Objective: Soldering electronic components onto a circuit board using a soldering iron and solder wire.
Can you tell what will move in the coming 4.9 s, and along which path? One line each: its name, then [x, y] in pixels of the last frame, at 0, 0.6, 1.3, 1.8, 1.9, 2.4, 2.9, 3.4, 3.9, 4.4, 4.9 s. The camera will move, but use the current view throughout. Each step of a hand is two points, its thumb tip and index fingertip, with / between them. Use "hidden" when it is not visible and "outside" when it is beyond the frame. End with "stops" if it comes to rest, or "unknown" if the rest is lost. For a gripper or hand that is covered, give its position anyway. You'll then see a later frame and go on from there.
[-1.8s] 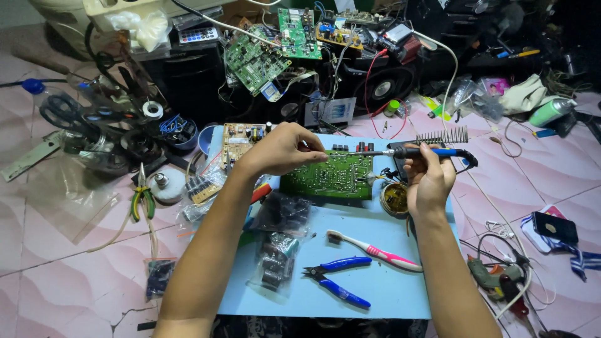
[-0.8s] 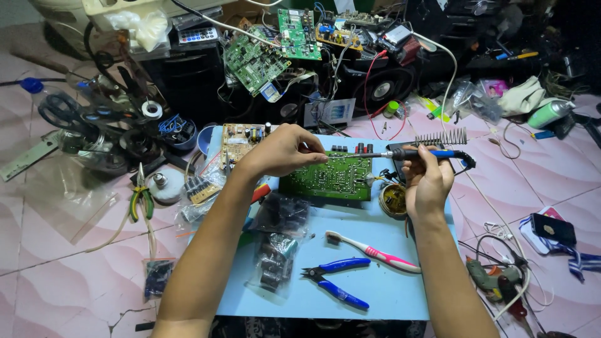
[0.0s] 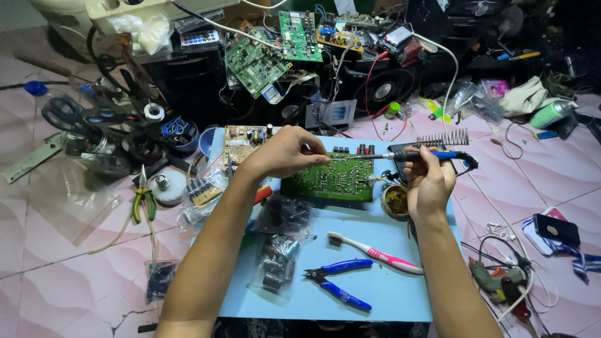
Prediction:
red spool of solder wire: [305, 148] [306, 149] [306, 149] [306, 149] [306, 149] [307, 150] [304, 147] [296, 144] [297, 140] stops
left hand: [324, 162]/[329, 160] [326, 162]/[329, 161] [327, 161]/[330, 161] [326, 163]/[330, 162] [327, 164]/[330, 163] [328, 164]/[330, 161] [328, 158]/[322, 161] [323, 164]/[316, 155] [319, 148]/[322, 136] [318, 148]/[325, 139] [315, 147]/[323, 142]
right hand: [424, 146]/[427, 151] [423, 146]/[427, 150] [422, 147]/[426, 150] [422, 147]/[426, 150] [421, 148]/[426, 150] [420, 147]/[425, 150] [428, 146]/[436, 149] [431, 147]/[440, 150] stops

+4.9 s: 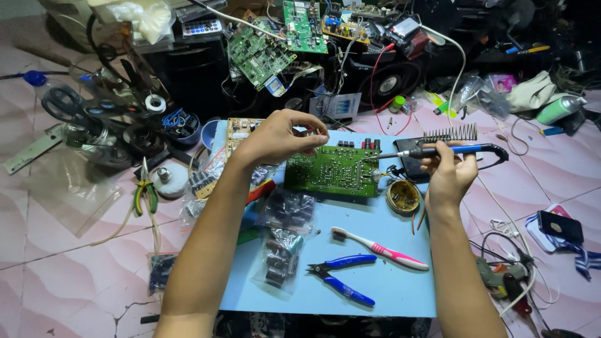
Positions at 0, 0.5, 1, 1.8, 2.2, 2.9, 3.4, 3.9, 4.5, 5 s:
blue-handled soldering iron: [423, 152] [423, 151] [423, 152] [423, 151] [424, 151] [425, 152] [426, 150] [424, 141] [544, 151] [519, 136]
red spool of solder wire: [300, 131] [300, 129] [301, 132] [300, 131] [300, 129] [301, 129] [293, 118] [303, 127] [290, 110] [300, 113]
left hand: [322, 140]/[329, 134] [322, 141]/[329, 134] [323, 143]/[330, 136] [320, 139]/[328, 134] [320, 136]/[327, 132] [320, 136]/[326, 136] [319, 123]/[321, 118] [323, 133]/[327, 131] [318, 113]/[322, 112] [322, 115]/[327, 113]
right hand: [441, 141]/[450, 143] [441, 141]/[451, 142] [441, 141]/[451, 144] [441, 141]/[450, 143] [442, 141]/[452, 143] [442, 141]/[452, 143] [445, 140]/[452, 142] [438, 138]/[442, 137] [569, 151]/[573, 157] [536, 129]/[545, 130]

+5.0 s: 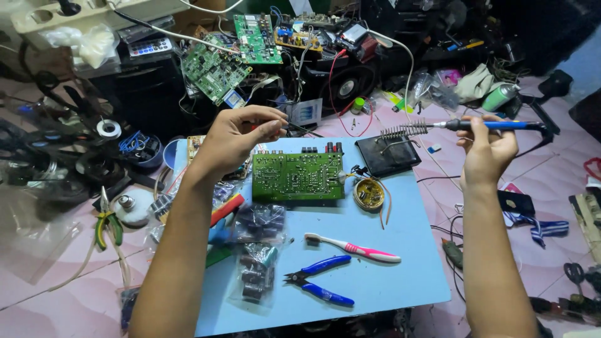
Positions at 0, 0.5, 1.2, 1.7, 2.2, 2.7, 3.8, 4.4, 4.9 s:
blue-handled soldering iron: [465, 125] [433, 125] [428, 125] stops
red spool of solder wire: [257, 125] [256, 122] [299, 125] [323, 137] [307, 157] [314, 159] [318, 158] [325, 139] [320, 137]
left hand: [279, 124]/[284, 122] [277, 120]/[283, 117] [297, 106]/[304, 103] [315, 115]/[317, 110] [312, 129]/[307, 118] [308, 121]/[305, 116] [313, 120]/[316, 118] [338, 165]/[333, 116] [327, 151]/[319, 140]
right hand: [478, 117]/[485, 117] [439, 117]/[431, 116] [352, 162]/[366, 155] [307, 143]/[319, 118] [291, 159]/[294, 149] [300, 168]/[301, 151] [312, 157]/[308, 152] [328, 131]/[331, 126] [336, 123]/[339, 128]

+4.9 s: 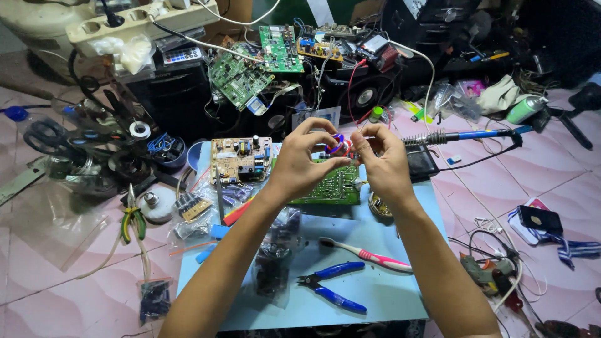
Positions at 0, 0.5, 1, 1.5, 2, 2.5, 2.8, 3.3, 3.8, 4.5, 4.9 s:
blue-handled soldering iron: [448, 137] [448, 137] [448, 137] [448, 137] [448, 138] [471, 138] [527, 147] [485, 143] [396, 159] [385, 165] [385, 165]
red spool of solder wire: [339, 146] [328, 144] [327, 145] [333, 152] [290, 127] [292, 133] [279, 137] [263, 131] stops
left hand: [345, 160]/[338, 148] [339, 156]/[340, 138] [331, 138]/[333, 136] [333, 171]/[338, 165] [309, 129]/[313, 127] [296, 121]/[298, 125] [286, 121]/[288, 128] [279, 125]/[275, 132] [276, 127]/[279, 134] stops
right hand: [355, 132]/[357, 138] [359, 129]/[359, 134] [382, 148]/[380, 149] [460, 161]/[465, 165] [475, 134]/[481, 134] [527, 134]/[517, 137] [577, 154]/[565, 156] [498, 146]/[509, 141] [410, 155]/[418, 152] [394, 156]/[401, 159] [395, 156]/[401, 159]

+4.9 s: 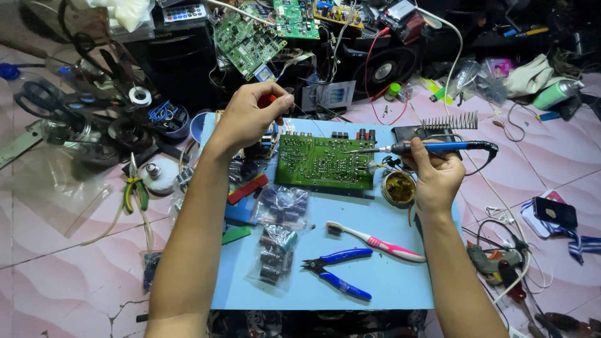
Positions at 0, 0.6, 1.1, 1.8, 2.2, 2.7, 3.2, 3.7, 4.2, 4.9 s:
blue-handled soldering iron: [406, 148] [408, 147] [410, 147] [410, 148] [412, 145] [416, 145] stops
left hand: [288, 101]/[292, 107] [289, 101]/[296, 106] [291, 100]/[296, 105] [292, 99]/[297, 104] [292, 98]/[295, 103] [293, 96]/[295, 101] [291, 92]/[296, 98] stops
right hand: [415, 138]/[421, 142] [419, 138]/[424, 142] [421, 137]/[426, 143] [421, 137]/[425, 143] [423, 136]/[427, 143] [428, 136]/[432, 142] stops

